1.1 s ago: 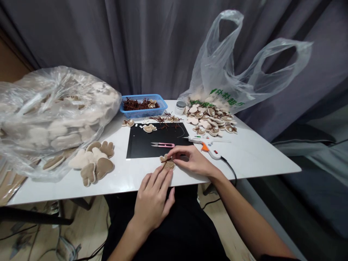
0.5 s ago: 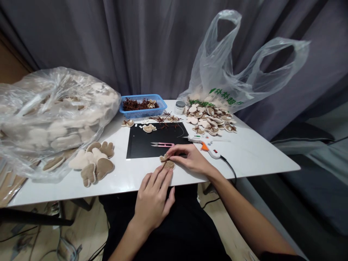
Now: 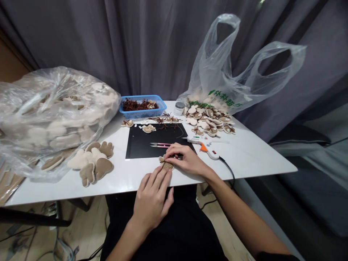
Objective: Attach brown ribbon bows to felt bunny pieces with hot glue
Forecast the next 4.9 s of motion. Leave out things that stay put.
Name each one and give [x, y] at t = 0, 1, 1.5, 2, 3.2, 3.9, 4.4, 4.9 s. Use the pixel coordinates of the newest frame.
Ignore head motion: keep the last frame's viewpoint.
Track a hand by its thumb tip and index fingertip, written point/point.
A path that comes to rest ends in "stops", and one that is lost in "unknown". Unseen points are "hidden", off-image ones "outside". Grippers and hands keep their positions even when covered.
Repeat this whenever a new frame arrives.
right hand: [165, 159]/[164, 161] [164, 159]/[165, 163] [165, 160]/[165, 163] [170, 148]/[169, 149] [168, 157]/[163, 149] [164, 157]/[163, 155] [160, 159]/[159, 156] [189, 138]/[181, 142]

